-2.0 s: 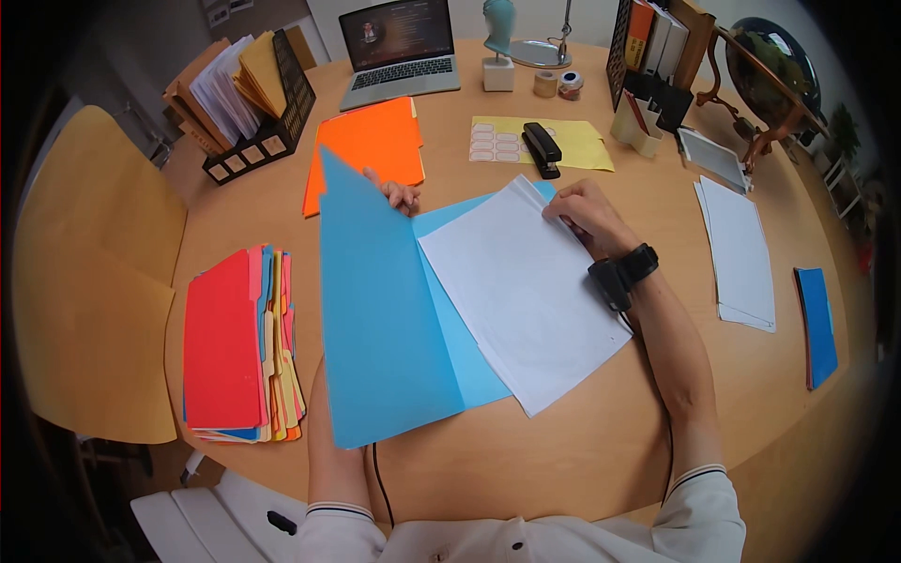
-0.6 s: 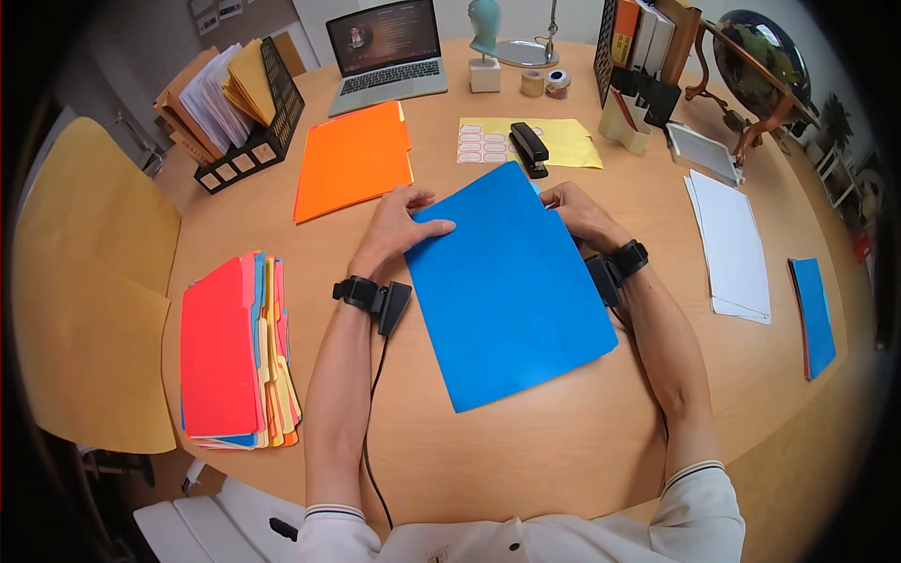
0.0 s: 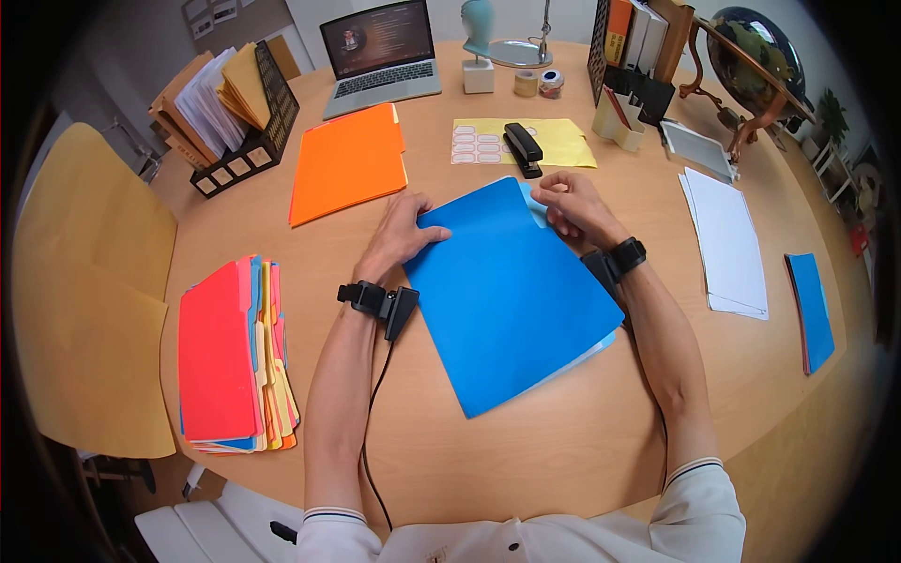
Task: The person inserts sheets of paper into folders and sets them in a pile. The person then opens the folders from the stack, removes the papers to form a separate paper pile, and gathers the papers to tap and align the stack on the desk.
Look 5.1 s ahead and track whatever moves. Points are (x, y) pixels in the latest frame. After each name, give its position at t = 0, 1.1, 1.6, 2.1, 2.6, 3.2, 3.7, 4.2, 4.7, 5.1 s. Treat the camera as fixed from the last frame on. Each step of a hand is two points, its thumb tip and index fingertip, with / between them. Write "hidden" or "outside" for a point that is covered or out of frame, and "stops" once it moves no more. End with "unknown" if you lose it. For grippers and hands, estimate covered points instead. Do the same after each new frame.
blue folder: (510, 293) (524, 290) (515, 272) (502, 260) (499, 260) (499, 261) (495, 265) (441, 207) (229, 306) (230, 325)
left hand: (446, 236)/(430, 219) (448, 220)/(443, 200) (438, 211)/(438, 196) (435, 212)/(430, 187) (434, 213)/(429, 188) (433, 211)/(428, 187) (436, 209)/(422, 176) (355, 168)/(356, 155) (170, 272)/(169, 260) (181, 289)/(163, 280)
right hand: (536, 194)/(540, 196) (543, 209)/(540, 201) (546, 195)/(554, 189) (544, 188)/(542, 139) (543, 191)/(532, 151) (541, 192)/(555, 142) (563, 196)/(561, 196) (572, 167)/(566, 185) (556, 185)/(558, 198) (555, 185)/(557, 198)

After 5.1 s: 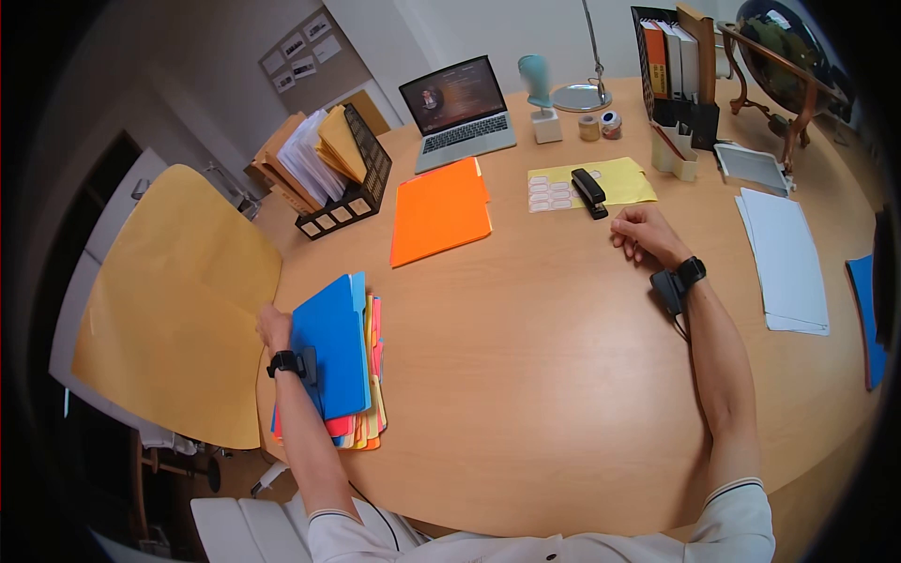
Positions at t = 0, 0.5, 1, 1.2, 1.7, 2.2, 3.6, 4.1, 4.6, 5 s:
orange folder: (441, 211) (441, 211) (442, 208) (441, 210) (473, 225) (509, 235) (509, 337) (509, 338) (518, 339) (523, 337)
left hand: (288, 313)/(271, 304) (472, 249)/(457, 219) (475, 233)/(464, 223) (459, 224)/(457, 222) (459, 210)/(458, 221) (538, 265)/(533, 276) (445, 250)/(458, 267) (416, 263)/(429, 279) (461, 251)/(473, 268) (466, 241)/(479, 259)
right hand: (614, 223)/(617, 235) (617, 219)/(619, 231) (615, 221)/(617, 232) (614, 223)/(617, 233) (612, 224)/(616, 234) (600, 227)/(605, 238) (673, 173)/(687, 179) (750, 220)/(759, 220) (759, 212)/(765, 214) (766, 191)/(768, 198)

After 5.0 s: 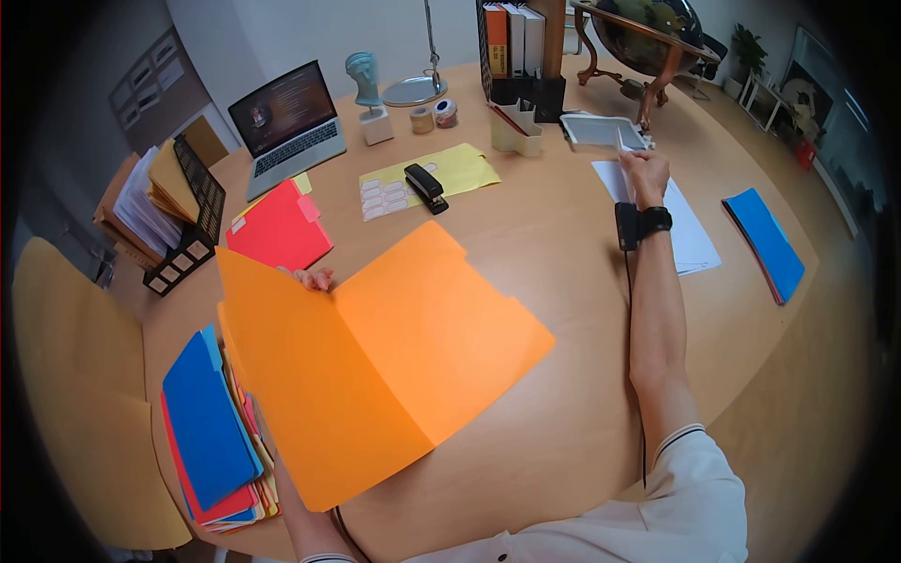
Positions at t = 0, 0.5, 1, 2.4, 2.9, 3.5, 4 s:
orange folder: (380, 363) (379, 366) (380, 367) (380, 367) (371, 368) (365, 376) (357, 374)
white paper sheets: (676, 214) (667, 214) (665, 214) (513, 172) (395, 289) (397, 321) (405, 335)
left hand: (300, 269)/(317, 286) (287, 272)/(304, 288) (276, 273)/(302, 289) (287, 203)/(293, 206) (278, 248)/(284, 252) (281, 277)/(288, 285) (286, 277)/(292, 286)
right hand: (623, 152)/(626, 158) (608, 192)/(618, 182) (617, 185)/(621, 179) (554, 109)/(554, 126) (467, 186)/(473, 198) (456, 253)/(472, 257) (447, 265)/(464, 269)

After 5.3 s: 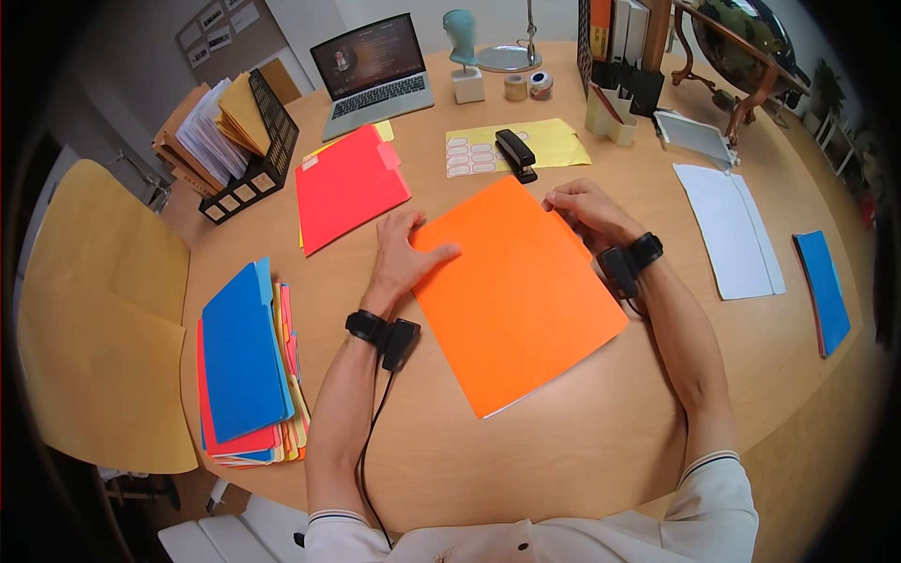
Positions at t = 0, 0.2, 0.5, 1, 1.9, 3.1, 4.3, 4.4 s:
orange folder: (517, 291) (514, 296) (516, 304) (516, 298) (508, 285) (500, 269) (503, 262) (504, 263)
white paper sheets: (493, 414) (498, 415) (518, 422) (521, 421) (488, 405) (448, 366) (467, 359) (467, 360)
left hand: (452, 247)/(423, 219) (456, 261)/(428, 226) (456, 264)/(428, 237) (457, 251)/(436, 233) (433, 228)/(423, 213) (442, 230)/(441, 220) (447, 236)/(448, 233) (447, 236)/(448, 233)
right hand: (548, 197)/(551, 217) (548, 195)/(551, 211) (544, 199)/(547, 209) (539, 219)/(546, 225) (546, 212)/(560, 222) (553, 201)/(551, 166) (548, 190)/(529, 158) (547, 190)/(529, 160)

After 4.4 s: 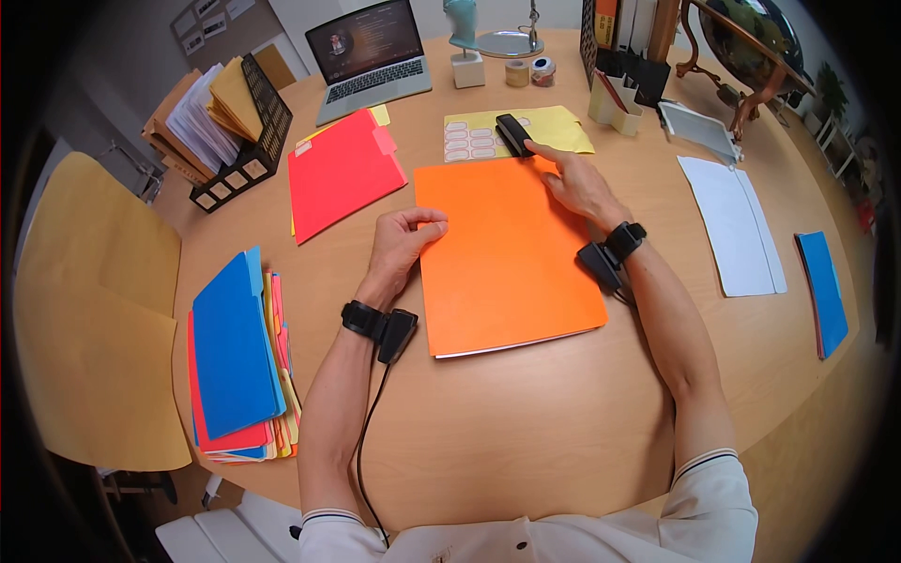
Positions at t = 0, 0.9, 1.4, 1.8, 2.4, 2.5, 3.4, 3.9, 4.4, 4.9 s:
orange folder: (507, 255) (468, 314) (237, 329) (236, 347) (211, 369) stops
red folder: (345, 173) (345, 173) (345, 173) (345, 173) (345, 173) (345, 173) (345, 165) (330, 180) (326, 186) (307, 218)
left hand: (445, 225)/(446, 222) (428, 252)/(423, 243) (189, 315)/(182, 307) (201, 337)/(195, 327) (331, 214)/(312, 202) (324, 223)/(308, 216) (357, 212)/(333, 197) (351, 203)/(337, 203) (353, 217)/(347, 214) (356, 207)/(354, 213)
right hand: (550, 178)/(531, 147) (577, 150)/(570, 136) (568, 157)/(564, 141) (566, 159)/(562, 145) (568, 159)/(561, 148) (566, 159)/(561, 149) (565, 161)/(559, 156) (564, 164)/(558, 163) stops

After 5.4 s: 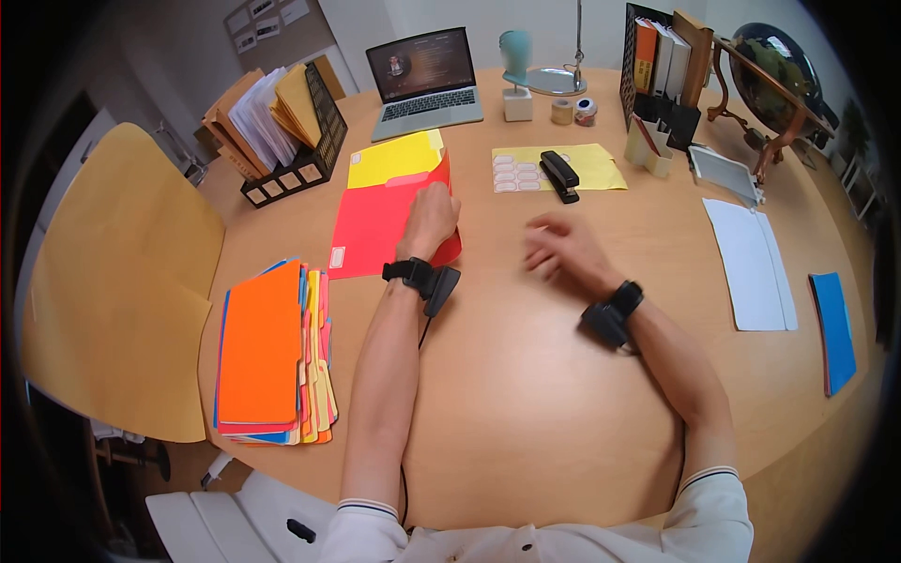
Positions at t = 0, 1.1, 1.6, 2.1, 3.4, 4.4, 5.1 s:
red folder: (391, 225) (417, 205) (453, 193) (451, 252) (470, 291) (505, 326) (468, 328)
left hand: (446, 202)/(439, 209) (468, 208)/(463, 213) (488, 226)/(486, 223) (512, 260)/(504, 261) (404, 213)/(401, 218) (475, 227)/(464, 234) (380, 223)/(408, 232)
right hand: (529, 235)/(528, 233) (448, 325)/(448, 324) (538, 215)/(530, 231) (567, 228)/(559, 231) (554, 223)/(553, 231) (547, 243)/(541, 243) (581, 234)/(585, 232)

